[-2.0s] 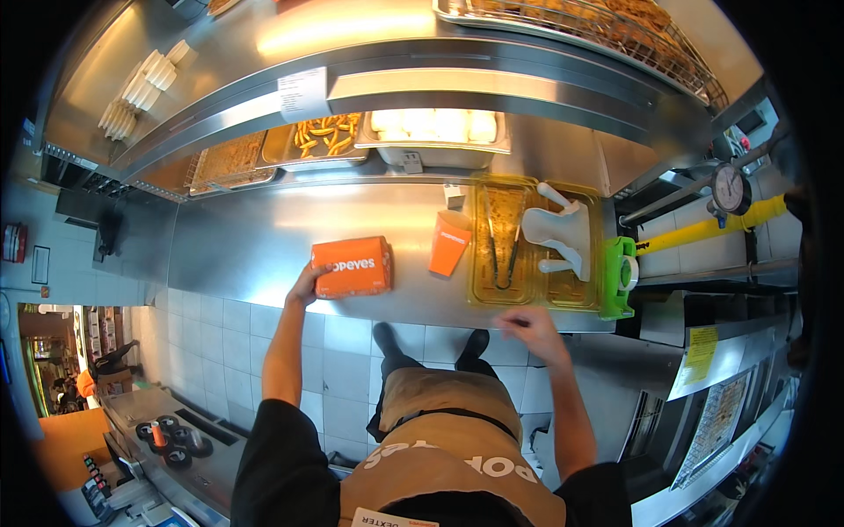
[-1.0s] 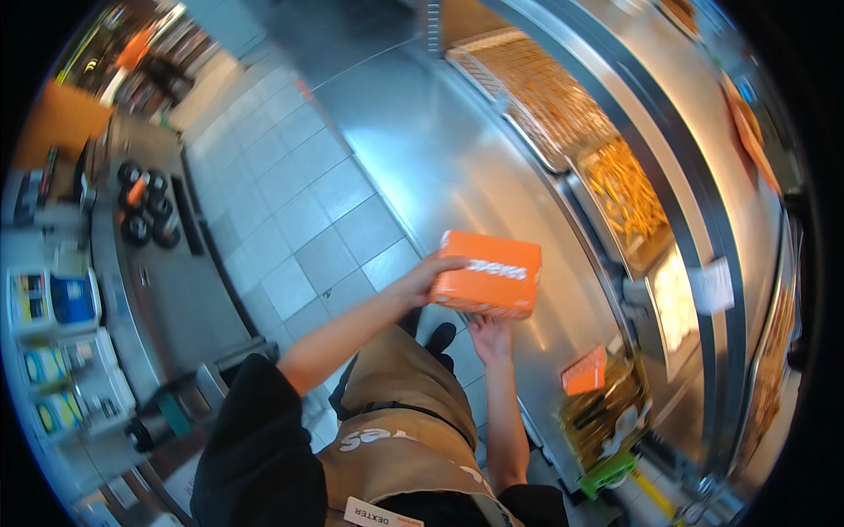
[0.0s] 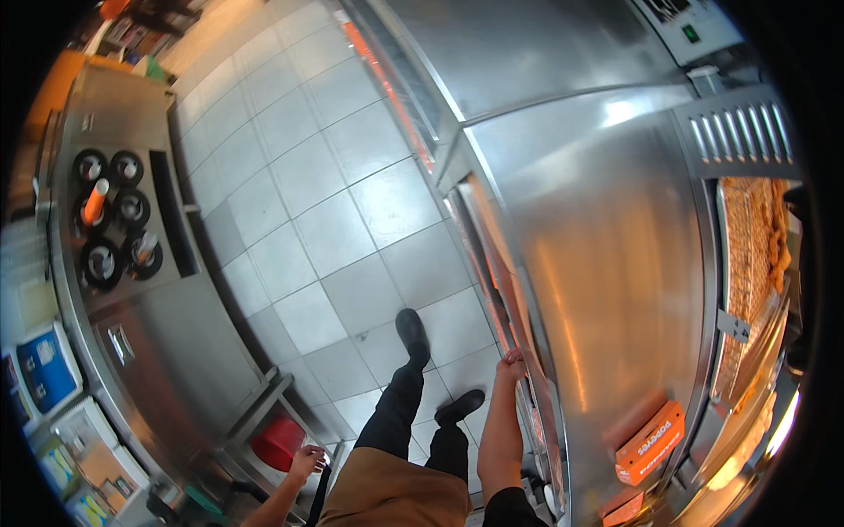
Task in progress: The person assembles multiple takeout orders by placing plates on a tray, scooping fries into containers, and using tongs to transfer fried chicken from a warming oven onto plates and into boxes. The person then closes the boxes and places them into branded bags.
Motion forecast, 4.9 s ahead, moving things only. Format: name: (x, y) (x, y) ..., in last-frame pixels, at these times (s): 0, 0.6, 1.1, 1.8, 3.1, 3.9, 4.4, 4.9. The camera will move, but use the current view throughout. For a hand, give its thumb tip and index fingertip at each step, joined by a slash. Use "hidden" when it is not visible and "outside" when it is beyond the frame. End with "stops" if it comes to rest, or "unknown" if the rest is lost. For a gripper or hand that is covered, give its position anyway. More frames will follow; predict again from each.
closed orange Popeyes box: (650, 443) (650, 443) (650, 443) (650, 443) (650, 443) (559, 377) (705, 508) (666, 475)
orange Popeyes paper bag: hidden (495, 425) outside outside (656, 512) outside (651, 512) (647, 475)
left hand: (323, 452)/(324, 451) (407, 469)/(415, 449) outside outside (664, 522)/(667, 519) (565, 401)/(544, 373) unknown
right hand: (530, 351)/(525, 352) (470, 456)/(467, 454) outside outside outside/(680, 518) outside/(668, 525) outside/(672, 515) outside/(664, 516)

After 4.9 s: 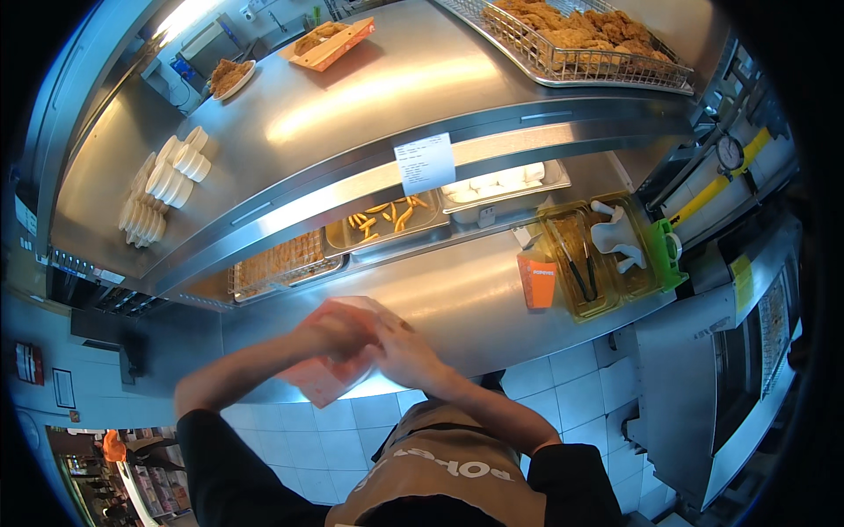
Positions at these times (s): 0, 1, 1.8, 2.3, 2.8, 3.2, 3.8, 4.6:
orange Popeyes paper bag: (330, 358) (309, 363) (341, 365) (336, 354) stops
white paper order receipt: (425, 163) (425, 163) (425, 163) (425, 163) (452, 198) (404, 267) (295, 360) (292, 453)
left hand: (347, 354)/(363, 343) (337, 364)/(335, 352) (327, 377)/(325, 368) (327, 242)/(325, 231) (406, 220)/(403, 217) (403, 307)/(390, 299) (304, 376)/(290, 344) (297, 445)/(323, 424)
right hand: (370, 349)/(377, 323) (449, 263)/(452, 241) (490, 400)/(500, 387) (525, 392)/(518, 393) (673, 312)/(681, 306) (665, 268)/(664, 259) (649, 283)/(653, 279) (319, 440)/(290, 411)

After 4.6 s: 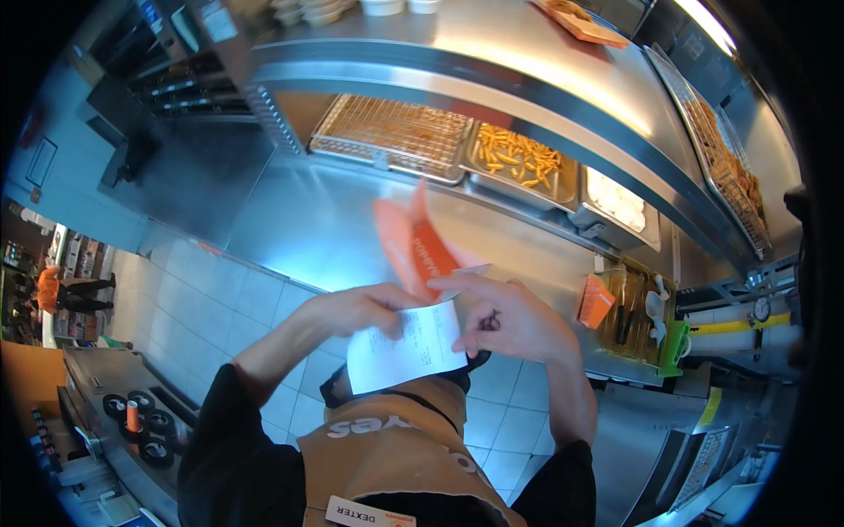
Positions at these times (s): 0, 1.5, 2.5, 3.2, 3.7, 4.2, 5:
orange Popeyes paper bag: (419, 250) (431, 254) (425, 207) (380, 206) stops
white paper order receipt: (406, 347) (384, 280) hidden hidden hidden (384, 238) (384, 238)
left hand: (395, 339)/(436, 326) (380, 240)/(381, 218) (471, 181)/(464, 176) (558, 35)/(555, 30) (481, 219)/(508, 206) (283, 289)/(285, 282) (228, 193)/(234, 180)
right hand: (454, 343)/(435, 293) (388, 285)/(396, 273) (493, 345)/(488, 338) (528, 325)/(528, 314) (525, 327)/(525, 317) outside outside

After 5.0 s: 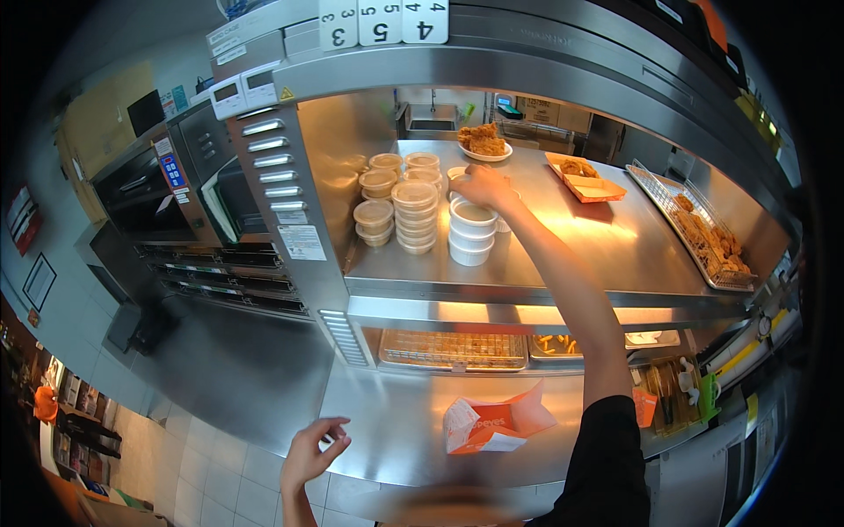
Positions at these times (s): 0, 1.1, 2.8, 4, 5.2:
left hand: (349, 439)/(348, 423) (386, 184)/(390, 176) (311, 320)/(311, 310) (370, 401)/(371, 394) (613, 513)/(618, 502)
right hand: (450, 185)/(470, 173) (411, 187)/(410, 182) (453, 174)/(451, 181) (523, 275)/(529, 215) outside

